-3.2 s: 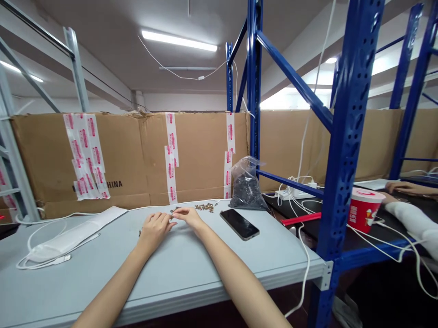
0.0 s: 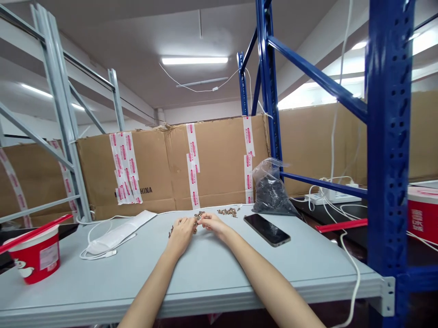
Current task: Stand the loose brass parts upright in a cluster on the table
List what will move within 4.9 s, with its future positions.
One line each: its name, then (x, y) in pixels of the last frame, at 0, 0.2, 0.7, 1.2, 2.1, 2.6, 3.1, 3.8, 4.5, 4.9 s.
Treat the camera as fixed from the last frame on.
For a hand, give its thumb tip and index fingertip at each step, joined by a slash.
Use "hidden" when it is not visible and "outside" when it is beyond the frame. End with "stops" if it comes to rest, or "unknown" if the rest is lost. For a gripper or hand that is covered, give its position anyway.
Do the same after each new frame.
small brass screw: (198, 221) (197, 222) (195, 222) (195, 221) (194, 222) (196, 219) (212, 218) (204, 219) (194, 231) (191, 235)
left hand: (194, 226)/(195, 227) (195, 226)/(195, 227) (194, 224)/(193, 226) (194, 224)/(193, 225) (190, 223)/(192, 222) (183, 217)/(182, 221) (171, 217)/(177, 215) (177, 220)/(182, 219) (154, 227)/(155, 226) (151, 232)/(151, 232)
right hand: (197, 223)/(201, 221) (198, 223)/(201, 220) (195, 223)/(197, 221) (195, 222)/(197, 219) (193, 221)/(193, 224) (197, 217)/(197, 217) (211, 218)/(212, 217) (205, 220)/(205, 218) (193, 229)/(194, 231) (191, 234)/(190, 236)

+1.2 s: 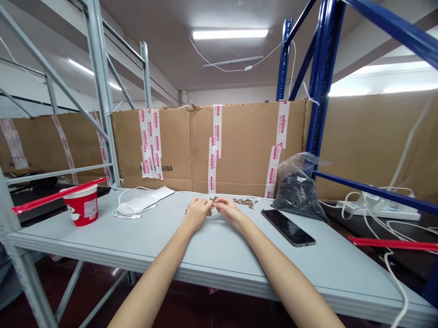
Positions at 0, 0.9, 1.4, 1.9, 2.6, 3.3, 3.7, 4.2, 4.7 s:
small brass screw: (214, 204) (212, 205) (215, 202) (229, 204) (221, 204) (210, 213) (207, 217) stops
left hand: (212, 207)/(210, 208) (208, 205)/(209, 205) (201, 198)/(200, 202) (190, 196)/(195, 195) (195, 199)/(200, 200) (173, 202)/(174, 201) (169, 206)/(170, 206) stops
right hand: (214, 204)/(216, 203) (212, 204)/(211, 207) (217, 201)/(215, 201) (229, 204)/(229, 204) (222, 205)/(222, 203) (210, 211)/(210, 213) (208, 216)/(206, 217) (207, 217)/(207, 216) (209, 218)/(211, 211)

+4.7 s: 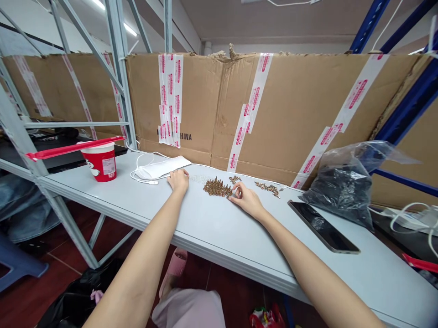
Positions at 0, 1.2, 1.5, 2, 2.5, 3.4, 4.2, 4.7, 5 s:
small brass screw: hidden hidden hidden hidden hidden (236, 178) (226, 178) stops
left hand: (188, 175)/(188, 174) (190, 170)/(191, 170) (192, 168)/(194, 167) (195, 170)/(198, 171) (199, 171)/(202, 173) (209, 173)/(211, 172) (222, 181)/(223, 181) stops
right hand: (232, 198)/(234, 191) (247, 185)/(243, 181) (236, 185)/(232, 180) (239, 183)/(233, 178) (240, 187)/(234, 185) (241, 181)/(239, 182) (228, 182)/(223, 182) stops

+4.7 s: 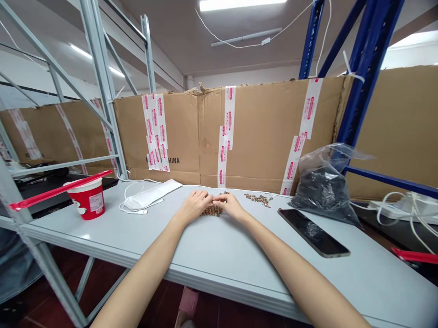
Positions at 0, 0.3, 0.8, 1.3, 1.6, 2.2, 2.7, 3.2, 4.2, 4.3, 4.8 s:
small brass screw: (214, 199) (212, 197) (213, 201) (219, 199) (219, 198) (233, 204) (228, 205) (227, 208) (222, 208) stops
left hand: (210, 202)/(211, 200) (210, 202)/(209, 201) (208, 199)/(207, 200) (183, 191)/(183, 193) (177, 196)/(177, 197) (177, 199)/(178, 200) (179, 199)/(179, 201) (180, 199)/(180, 200) stops
right hand: (215, 202)/(211, 202) (214, 202)/(210, 201) (215, 202)/(212, 202) (222, 200)/(220, 197) (222, 196)/(224, 194) (234, 204)/(232, 203) (231, 205)/(230, 204) (227, 208)/(226, 208) stops

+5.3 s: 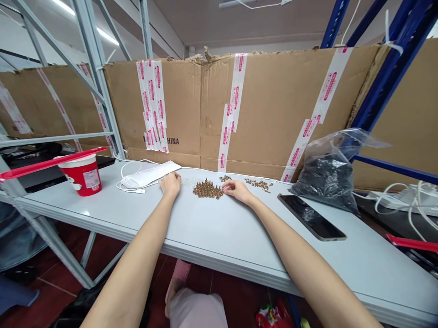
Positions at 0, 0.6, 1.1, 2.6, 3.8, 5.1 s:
small brass screw: hidden (223, 179) (228, 183) (211, 195) (218, 182) (220, 181)
left hand: (178, 177)/(180, 178) (182, 174)/(184, 176) (203, 178)/(206, 173) (200, 176)/(201, 176) (212, 183)/(215, 182) (207, 184)/(214, 183)
right hand: (226, 192)/(222, 188) (226, 180)/(225, 181) (232, 185)/(226, 183) (214, 198)/(211, 197) (218, 180)/(218, 185) (221, 180)/(220, 185)

